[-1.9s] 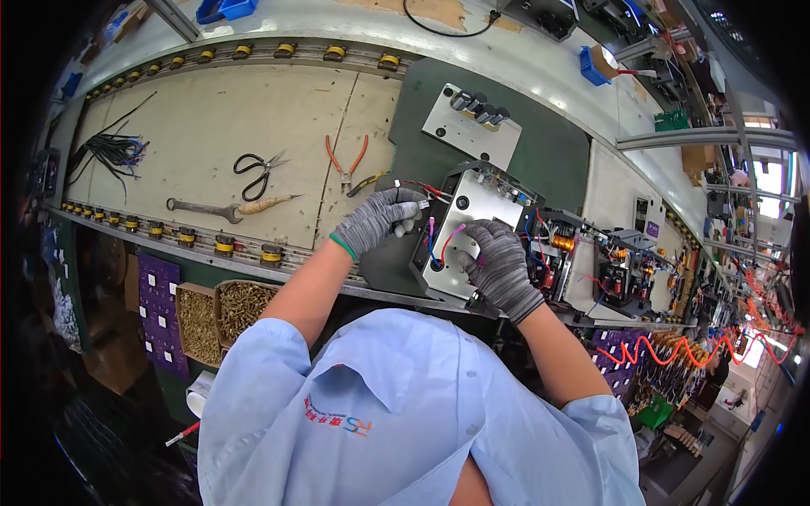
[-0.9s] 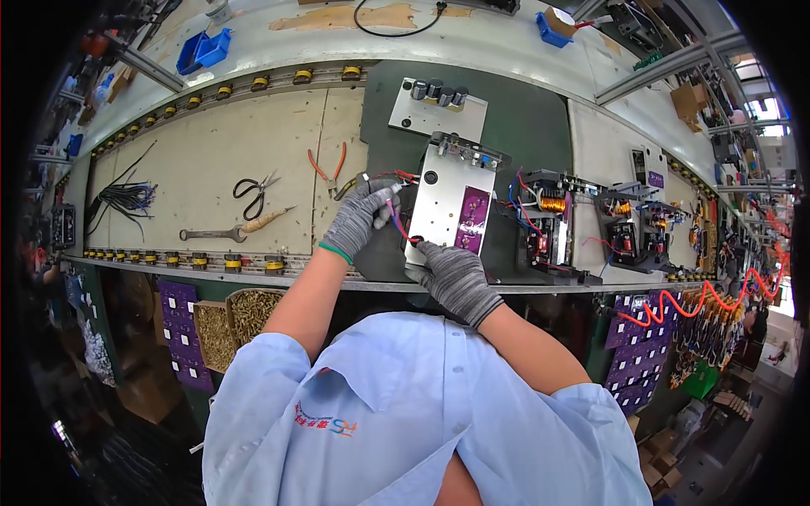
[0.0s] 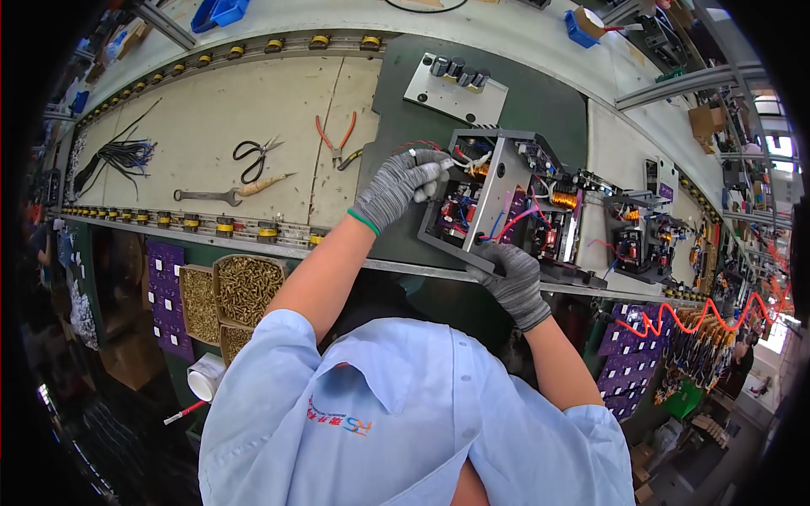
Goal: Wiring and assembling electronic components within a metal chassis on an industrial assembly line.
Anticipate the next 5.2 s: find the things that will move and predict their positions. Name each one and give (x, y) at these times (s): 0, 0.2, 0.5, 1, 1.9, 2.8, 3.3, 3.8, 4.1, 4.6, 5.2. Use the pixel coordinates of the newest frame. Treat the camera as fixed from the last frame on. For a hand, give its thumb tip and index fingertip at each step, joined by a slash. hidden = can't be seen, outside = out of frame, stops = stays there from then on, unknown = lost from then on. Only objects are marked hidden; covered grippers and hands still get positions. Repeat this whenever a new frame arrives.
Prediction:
black chassis with silver cover plate and purple board: (487, 205) (477, 196) (464, 186) (463, 189) stops
left hand: (436, 167)/(445, 162) (416, 161)/(424, 156) (420, 168)/(424, 166) (434, 158)/(443, 158) (447, 164)/(453, 163) (440, 163)/(448, 155) (434, 167)/(442, 144) (435, 166)/(443, 146) (435, 165)/(438, 144) (432, 172)/(438, 151) (402, 153)/(406, 155)
right hand: (470, 271)/(483, 255) (446, 264)/(456, 249) (425, 254)/(433, 242) (425, 259)/(431, 246) (423, 264)/(430, 248) (416, 258)/(425, 243) (415, 253)/(427, 242) (414, 251)/(427, 240) (414, 248)/(425, 238) (434, 263)/(438, 251) (429, 265)/(435, 247)

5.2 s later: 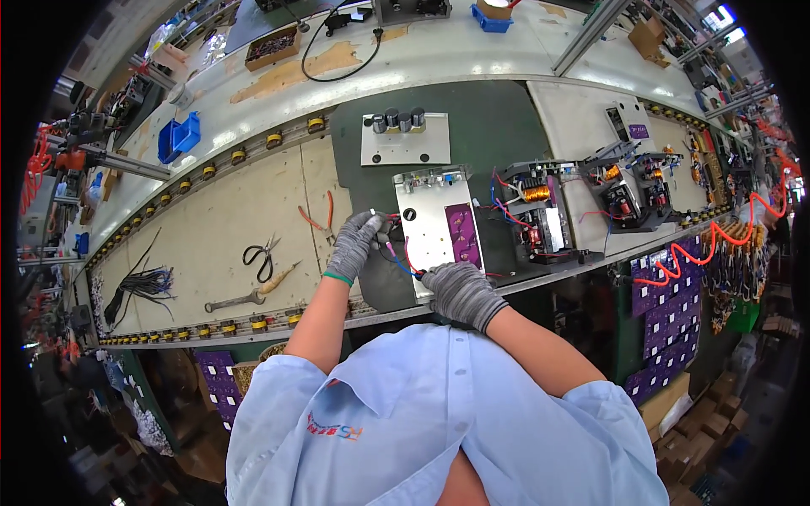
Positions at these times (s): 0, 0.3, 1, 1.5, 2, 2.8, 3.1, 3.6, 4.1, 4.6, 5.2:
left hand: (377, 216)/(382, 215) (343, 201)/(351, 198) (386, 216)/(393, 222) (397, 206)/(402, 212) (407, 212)/(406, 225) (404, 210)/(402, 225) (397, 214)/(399, 230) (412, 219)/(415, 231) (418, 219)/(421, 229) (410, 224)/(415, 234) (418, 224)/(423, 225)
right hand: (433, 303)/(434, 286) (436, 303)/(432, 285) (435, 309)/(432, 286) (434, 312)/(433, 284) (424, 234)/(427, 214) (420, 223)/(429, 216) (435, 221)/(443, 218) (439, 215)/(443, 218) (431, 246)/(434, 234) (426, 226)/(435, 207) (431, 230)/(433, 224)

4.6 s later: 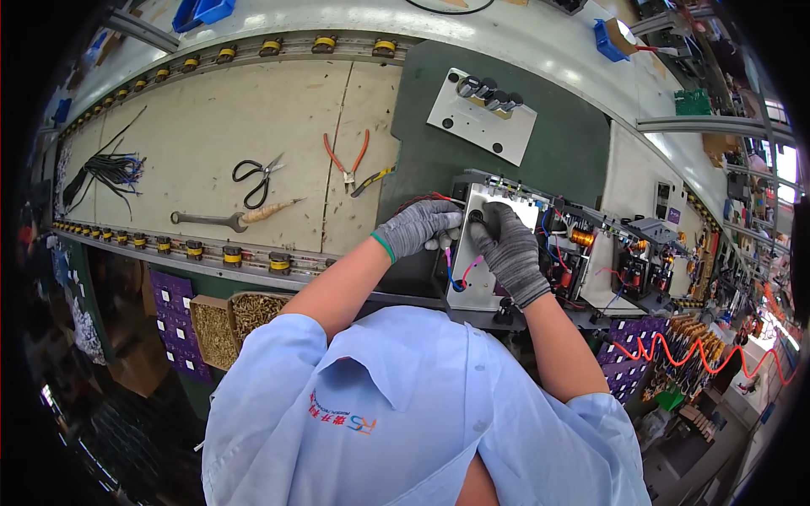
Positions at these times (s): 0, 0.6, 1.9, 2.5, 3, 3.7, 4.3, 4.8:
left hand: (459, 215)/(458, 227) (465, 218)/(465, 217) (455, 206)/(454, 206) (465, 229)/(476, 224) (470, 222)/(476, 223) (456, 210)/(456, 207) (472, 257)/(470, 215) (424, 206)/(426, 199)
right hand: (477, 227)/(490, 209) (481, 234)/(484, 228) (476, 240)/(484, 235) (477, 240)/(484, 235) (475, 239)/(485, 231) (478, 219)/(484, 216) (509, 266)/(513, 262) (459, 311)/(465, 284)

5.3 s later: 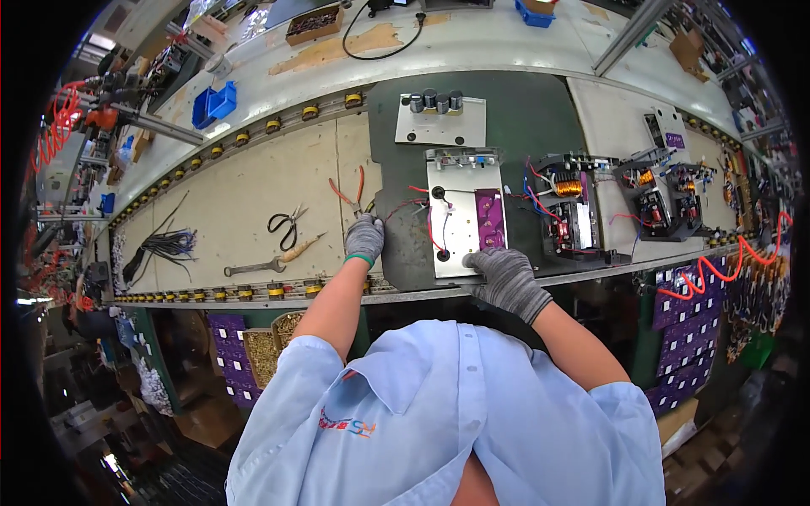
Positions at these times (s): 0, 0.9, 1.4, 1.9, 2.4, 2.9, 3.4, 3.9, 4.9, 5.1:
black chassis with silver cover plate and purple board: (466, 216) (472, 218) (476, 222) (478, 228) (478, 227) (478, 226) (477, 224) stops
left hand: (381, 222)/(371, 220) (426, 180)/(431, 168) (433, 194)/(438, 189) (440, 194)/(444, 201) (434, 197)/(438, 213) (442, 201)/(447, 207) (444, 205)/(453, 205) (444, 202)/(451, 200) (445, 200)/(452, 199) (459, 192)/(459, 195)
right hand: (470, 288)/(471, 263) (455, 205)/(465, 187) (463, 213)/(469, 205) (464, 238)/(469, 222) (460, 237)/(467, 225) (463, 238)/(467, 226) (462, 237)/(467, 221) (460, 237)/(464, 222) (455, 236)/(460, 223) (452, 231)/(458, 220)

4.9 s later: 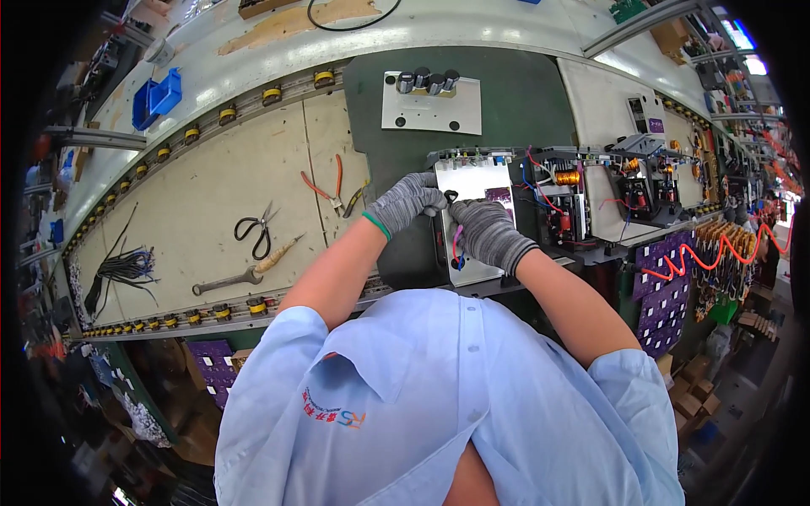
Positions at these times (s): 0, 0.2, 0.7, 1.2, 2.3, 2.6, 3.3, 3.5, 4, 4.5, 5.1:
black chassis with silver cover plate and purple board: (476, 219) (474, 218) (469, 211) (471, 215) (478, 217) (477, 213) (459, 209) (458, 209) (462, 209) (472, 216) (472, 216)
left hand: (449, 196)/(452, 193) (464, 188)/(459, 188) (447, 178)/(438, 189) (442, 182)/(441, 190) (454, 189)/(452, 183) (452, 186)/(442, 186) (440, 179)/(427, 189) (443, 177)/(427, 190) (439, 178)/(423, 185) (467, 254)/(460, 215) (402, 192)/(411, 205)
right hand: (457, 232)/(460, 217) (454, 228)/(458, 214) (446, 223)/(451, 212) (441, 198)/(453, 194) (461, 213)/(470, 212) (453, 224)/(464, 225) (440, 224)/(448, 221) (440, 223)/(446, 221) (445, 216)/(453, 214) (496, 199)/(494, 217) (534, 247)/(537, 250)

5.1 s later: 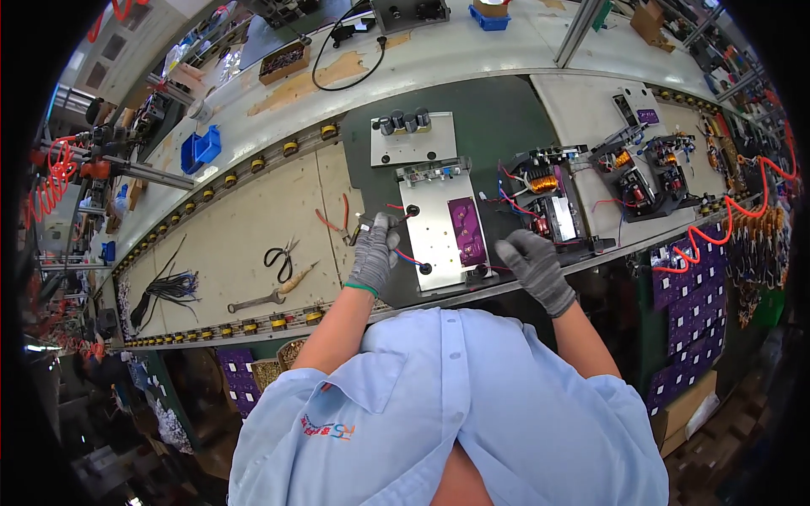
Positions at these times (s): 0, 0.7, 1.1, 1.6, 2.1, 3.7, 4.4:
black chassis with silver cover plate and purple board: (442, 229) (432, 232) (416, 220) (409, 225) (419, 257) stops
silver plate with capacitors and purple board: (413, 139) (413, 139) (413, 139) (413, 139) (413, 141) (515, 165) (537, 163)
left hand: (384, 215)/(395, 227) (387, 228)/(395, 238) (359, 214)/(371, 228) (382, 222)/(393, 227) (375, 167)/(372, 160) (494, 171)/(476, 171) (514, 162)/(496, 160)
right hand: (498, 247)/(507, 253) (467, 291)/(462, 288) (450, 272)/(445, 271) (524, 250)/(527, 228) (592, 217)/(591, 222) (559, 238)/(549, 230) (540, 241)/(535, 232)

